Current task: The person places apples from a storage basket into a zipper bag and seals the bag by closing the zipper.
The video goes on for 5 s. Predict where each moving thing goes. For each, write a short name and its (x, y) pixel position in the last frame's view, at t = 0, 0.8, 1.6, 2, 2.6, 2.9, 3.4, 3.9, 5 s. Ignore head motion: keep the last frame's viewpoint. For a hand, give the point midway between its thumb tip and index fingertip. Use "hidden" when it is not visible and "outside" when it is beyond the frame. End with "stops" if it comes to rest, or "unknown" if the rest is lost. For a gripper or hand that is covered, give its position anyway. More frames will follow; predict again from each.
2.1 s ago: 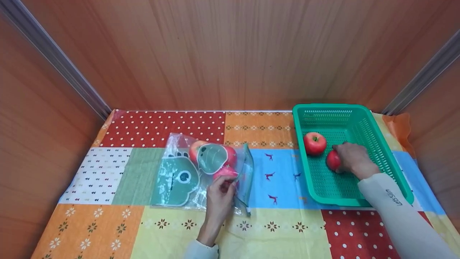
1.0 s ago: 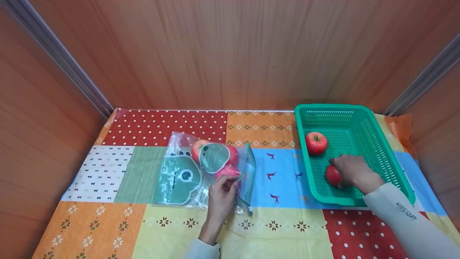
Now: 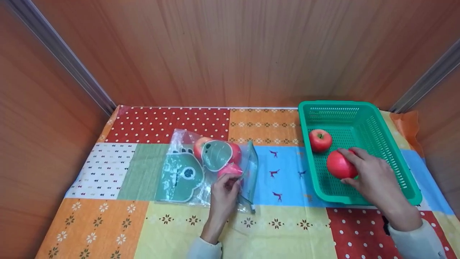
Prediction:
red apple: (341, 164) (293, 178) (266, 180) (258, 176) (252, 173) (248, 173) (246, 172) (236, 172) (232, 173)
right hand: (337, 167) (288, 182) (260, 184) (252, 179) (248, 173) (243, 172) (244, 174) (236, 174) (277, 169)

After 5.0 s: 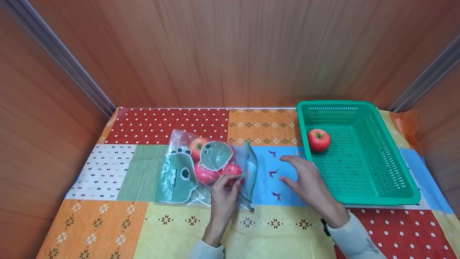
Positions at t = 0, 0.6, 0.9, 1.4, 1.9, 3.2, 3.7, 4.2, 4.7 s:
red apple: (318, 140) (318, 140) (318, 140) (318, 140) (318, 140) (316, 143) (317, 148) (318, 152) (318, 156)
right hand: (276, 169) (306, 156) (315, 148) (324, 139) (316, 141) (311, 145) (312, 147) (312, 150) (313, 153)

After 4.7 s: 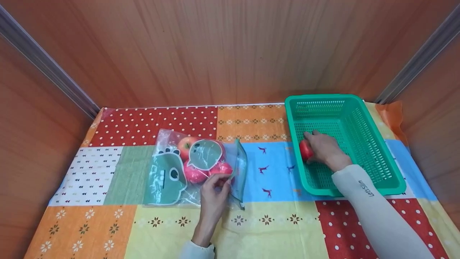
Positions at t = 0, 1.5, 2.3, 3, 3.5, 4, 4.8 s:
red apple: (307, 150) (309, 160) (319, 162) (309, 158) (276, 175) (255, 177) (245, 172)
right hand: (302, 147) (305, 160) (315, 166) (305, 162) (272, 178) (251, 179) (239, 173)

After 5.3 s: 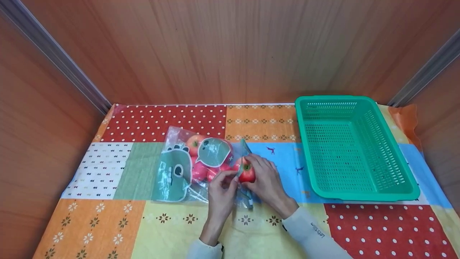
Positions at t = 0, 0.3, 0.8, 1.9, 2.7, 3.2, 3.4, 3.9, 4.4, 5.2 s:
red apple: (245, 170) (240, 169) (236, 168) (233, 169) stops
left hand: (235, 175) (234, 174) (233, 174) (234, 175) (235, 178) (237, 178) (237, 178) (239, 181) (241, 194) (239, 207)
right hand: (240, 170) (236, 169) (231, 166) (236, 168) (245, 143) (238, 141) (239, 141) (245, 142) (249, 142) (250, 145)

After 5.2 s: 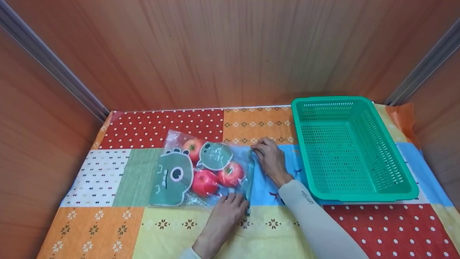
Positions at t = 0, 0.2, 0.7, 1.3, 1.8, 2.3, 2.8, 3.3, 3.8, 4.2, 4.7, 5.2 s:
red apple: (205, 183) (205, 183) (205, 183) (205, 183) (203, 180) (201, 169) (201, 162) hidden hidden hidden hidden hidden
red apple: (231, 174) (231, 174) (231, 174) (231, 174) (230, 179) (228, 173) (225, 166) (219, 159) (220, 155) (223, 158) (231, 159) (243, 159)
clear zipper bag with green dinosaur print: (203, 171) (202, 171) (202, 171) (202, 170) (206, 169) (209, 164) (215, 160) (222, 156) (229, 153) (231, 153) (239, 155) (250, 155)
left hand: (239, 211) (238, 210) (237, 208) (233, 208) (225, 196) (207, 186) (194, 175) (182, 163) (177, 152) (180, 150) (185, 149) (193, 148)
right hand: (248, 148) (249, 149) (249, 149) (251, 147) (254, 146) (258, 145) (265, 141) (276, 136) (285, 131) (291, 131) (302, 129) (315, 128)

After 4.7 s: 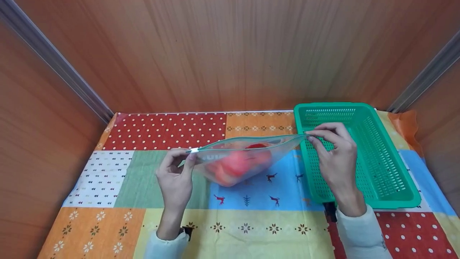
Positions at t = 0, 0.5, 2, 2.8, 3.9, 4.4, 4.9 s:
red apple: (235, 163) (247, 163) (261, 168) (263, 175) (263, 178) (262, 178) (259, 179)
clear zipper bag with green dinosaur print: (242, 159) (253, 160) (267, 161) (268, 164) (268, 165) (266, 166) (263, 168)
left hand: (189, 152) (197, 151) (210, 152) (216, 155) (216, 152) (214, 149) (213, 148)
right hand: (305, 135) (318, 134) (335, 132) (326, 134) (319, 134) (315, 135) (310, 142)

